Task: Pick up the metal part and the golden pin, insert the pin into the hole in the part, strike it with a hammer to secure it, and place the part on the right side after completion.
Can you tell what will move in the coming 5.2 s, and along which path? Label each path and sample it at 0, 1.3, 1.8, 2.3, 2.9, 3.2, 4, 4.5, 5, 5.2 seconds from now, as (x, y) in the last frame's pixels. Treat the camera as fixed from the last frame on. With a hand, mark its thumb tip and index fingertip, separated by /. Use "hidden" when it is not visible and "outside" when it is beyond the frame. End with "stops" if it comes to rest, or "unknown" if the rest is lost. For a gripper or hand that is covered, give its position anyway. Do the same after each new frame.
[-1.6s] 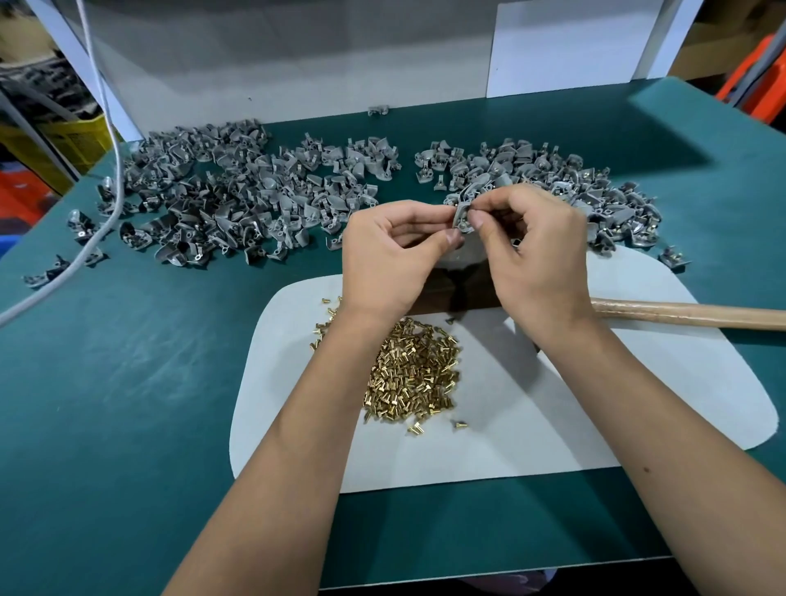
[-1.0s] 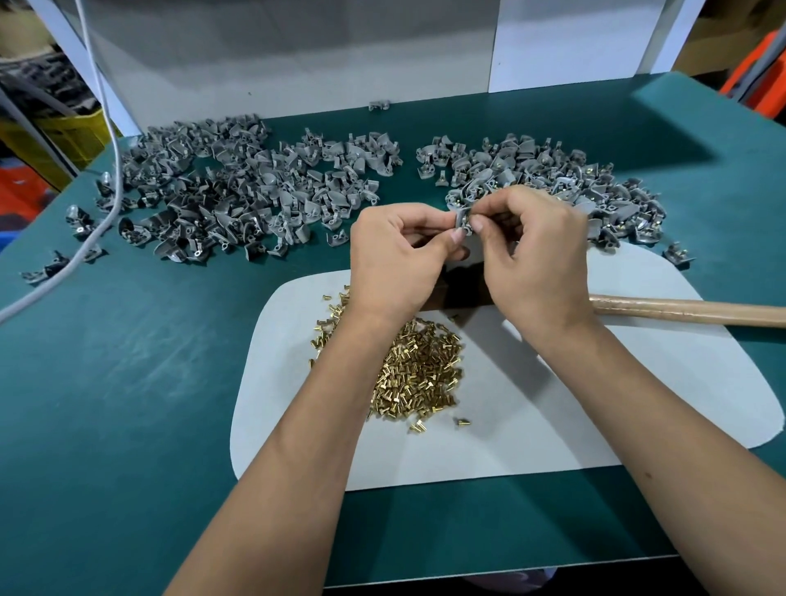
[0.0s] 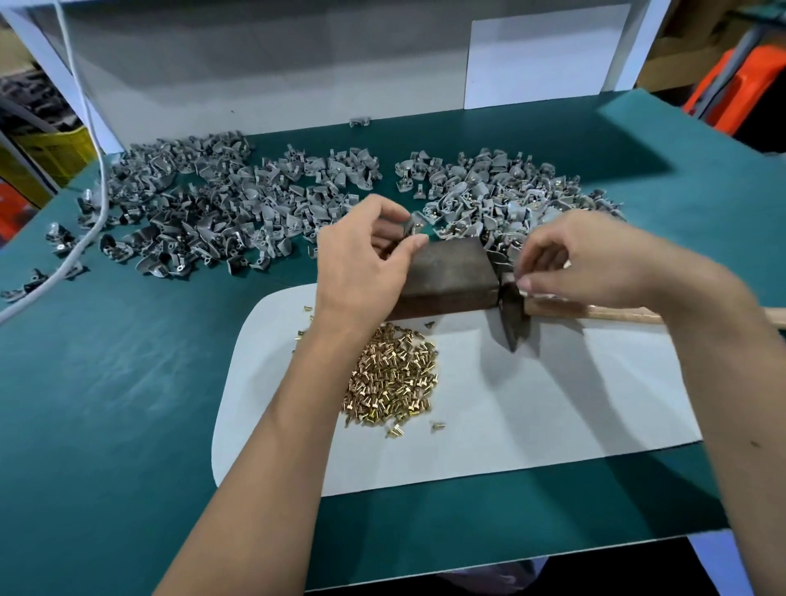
wooden-handled hammer: (620, 315) (725, 297) (675, 340) (701, 301) (687, 273) (693, 301) (651, 325) stops
small gray metal part: (414, 225) (432, 265) (428, 268) (431, 263) (431, 262) (431, 266) (430, 260) (489, 215) hidden hidden
left hand: (423, 237)/(412, 220) (424, 269)/(424, 261) (421, 270)/(420, 264) (425, 268)/(421, 264) (425, 268)/(423, 260) (421, 269)/(420, 261) (421, 258)/(426, 261) (414, 238)/(415, 244) (412, 232)/(414, 242) (405, 231)/(408, 242)
right hand: (519, 286)/(519, 282) (473, 207)/(497, 230) (447, 235)/(462, 247) (450, 196)/(467, 210) (452, 210)/(471, 227) (446, 231)/(470, 250) (512, 276)/(521, 278) (486, 210)/(498, 170) (482, 226)/(474, 188) (472, 235)/(464, 203)

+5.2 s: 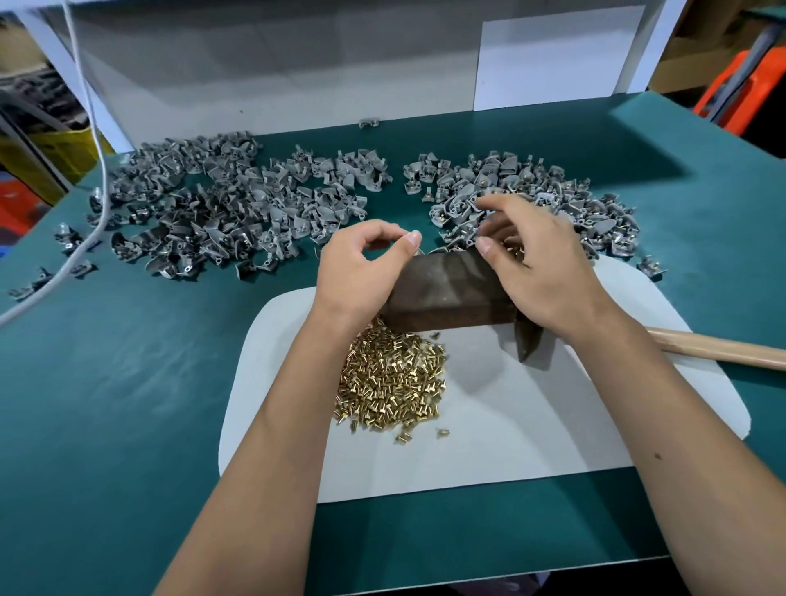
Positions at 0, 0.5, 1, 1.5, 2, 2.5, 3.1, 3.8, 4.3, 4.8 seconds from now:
small gray metal part: hidden hidden (287, 258) (288, 255) (307, 255) (386, 229) (427, 236) (431, 240) (438, 239) (432, 228)
golden pin: hidden hidden hidden hidden (342, 332) (438, 240) (435, 246) (437, 244) (444, 241) (440, 235)
left hand: (414, 235)/(417, 247) (263, 283)/(292, 257) (270, 273)/(282, 256) (287, 279)/(289, 259) (308, 270)/(304, 258) (398, 242)/(391, 225) (429, 260)/(423, 231) (429, 265)/(427, 232) (438, 263)/(430, 237) (425, 245)/(427, 228)
right hand: (482, 240)/(474, 208) (376, 284)/(372, 282) (336, 310)/(339, 302) (339, 322)/(332, 322) (341, 327)/(329, 334) (445, 238)/(432, 230) (443, 246)/(448, 223) (444, 243)/(454, 226) (453, 243)/(458, 235) (453, 228)/(451, 224)

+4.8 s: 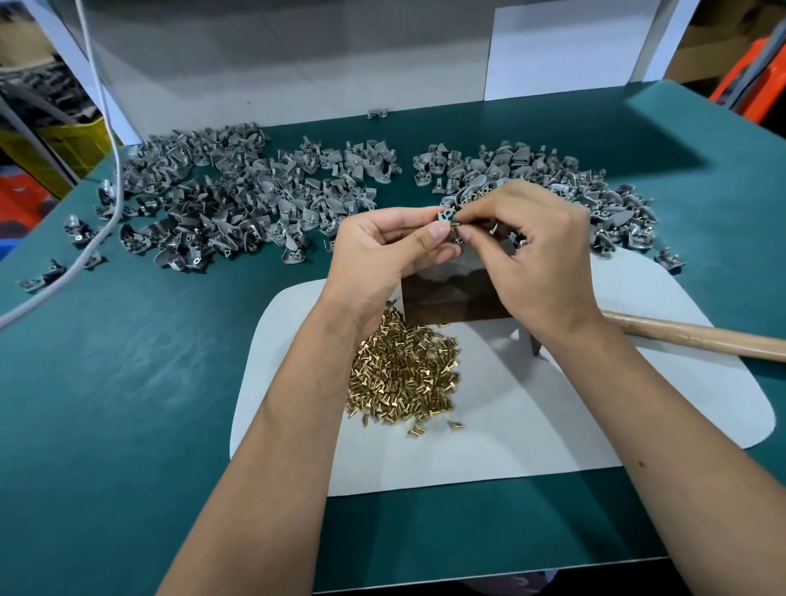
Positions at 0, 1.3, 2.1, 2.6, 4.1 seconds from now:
wooden-handled hammer: (645, 327) (645, 327) (645, 327) (690, 341) outside
small gray metal part: (446, 219) (453, 230) (456, 235) (463, 259) (462, 260)
golden pin: (454, 225) hidden (460, 233) (464, 255) (463, 256)
left hand: (439, 236)/(440, 218) (457, 253)/(457, 233) (466, 255)/(460, 233) (456, 255)/(456, 251) (451, 267)/(448, 264)
right hand: (468, 218)/(466, 214) (474, 231)/(467, 232) (475, 219)/(463, 232) (553, 335)/(563, 311) (492, 193)/(498, 206)

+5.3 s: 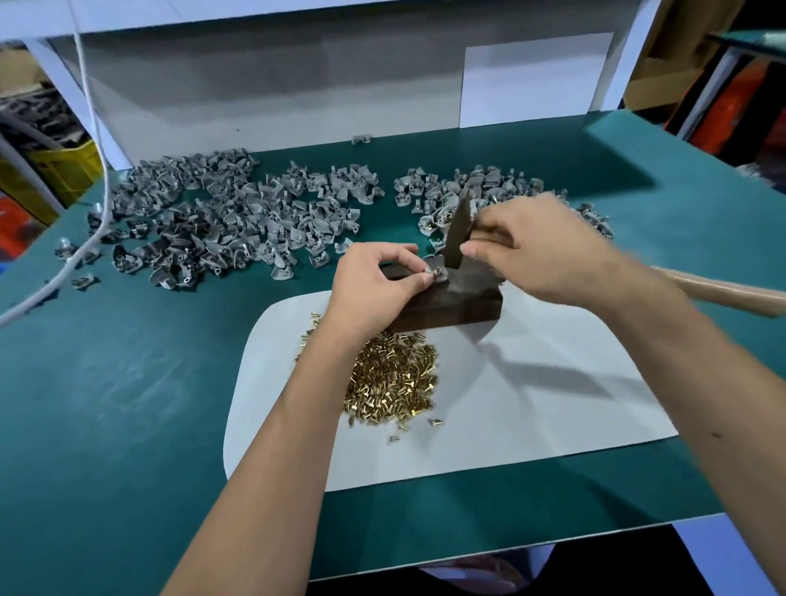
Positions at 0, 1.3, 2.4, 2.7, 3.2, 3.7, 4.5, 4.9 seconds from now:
wooden-handled hammer: (682, 283) (595, 311) stops
small gray metal part: (437, 272) (489, 216) hidden hidden hidden hidden hidden hidden
small gray metal part: hidden hidden (291, 256) (300, 243) (375, 236) (428, 251) (437, 254) (426, 250)
golden pin: hidden hidden hidden hidden (414, 242) (435, 248) (441, 251) (432, 251)
left hand: (430, 279)/(430, 275) (285, 260)/(292, 244) (291, 254)/(286, 256) (300, 244)/(288, 241) (369, 232)/(367, 222) (429, 268)/(424, 243) (432, 273)/(429, 249) (433, 273)/(425, 242)
right hand: (463, 243)/(492, 257) (479, 223)/(485, 204) (367, 289)/(355, 289) (342, 330)/(343, 330) (415, 241)/(411, 236) (441, 251)/(447, 230) (447, 257)/(459, 238) (441, 251)/(442, 240)

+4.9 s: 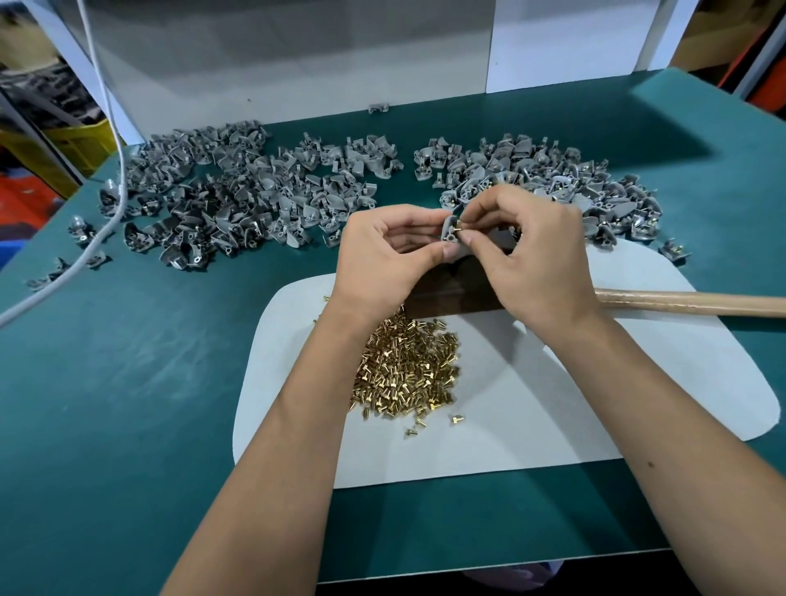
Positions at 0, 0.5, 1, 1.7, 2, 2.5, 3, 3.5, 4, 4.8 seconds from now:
wooden-handled hammer: (639, 300) (639, 300) (639, 300) (639, 300) outside outside (739, 261) (729, 312) (769, 263) outside
small gray metal part: (448, 229) (450, 220) (449, 228) (463, 242) (464, 259) stops
golden pin: (456, 230) (457, 223) (455, 230) (458, 243) (459, 248) stops
left hand: (456, 254)/(448, 219) (453, 246)/(446, 204) (457, 255)/(447, 220) (472, 261)/(460, 243) (468, 267)/(463, 258) (454, 267)/(453, 257) stops
right hand: (465, 229)/(467, 217) (466, 223)/(464, 220) (465, 231)/(463, 228) (547, 262)/(557, 264) (567, 311)/(573, 296) (511, 215)/(534, 239) (492, 195)/(504, 210) (475, 221)/(480, 229) (493, 184)/(506, 203) (518, 219)/(539, 229)

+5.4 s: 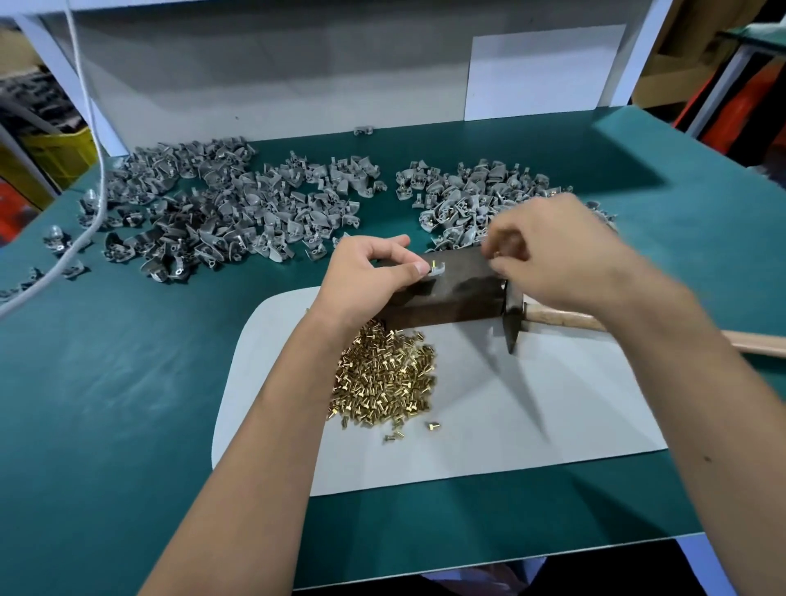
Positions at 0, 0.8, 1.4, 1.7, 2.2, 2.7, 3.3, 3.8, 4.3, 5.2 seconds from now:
small gray metal part: hidden hidden hidden hidden (258, 263) (312, 240) (399, 242) (424, 251) stops
golden pin: hidden hidden hidden hidden hidden (345, 316) (428, 249) stops
left hand: (427, 273)/(432, 269) (266, 252)/(267, 234) (257, 270)/(256, 266) (236, 260)/(240, 242) (254, 276)/(265, 256) (314, 237)/(308, 231) (416, 252)/(410, 240) (439, 270)/(425, 228) (432, 267)/(427, 225) (424, 274)/(410, 232)
right hand: (490, 263)/(485, 265) (385, 230)/(424, 229) (288, 407)/(267, 403) (270, 425)/(272, 415) (321, 368)/(324, 375) (345, 316)/(351, 312) (442, 250)/(433, 240) (442, 253)/(438, 225) (437, 253)/(438, 222) (439, 262)/(443, 238)

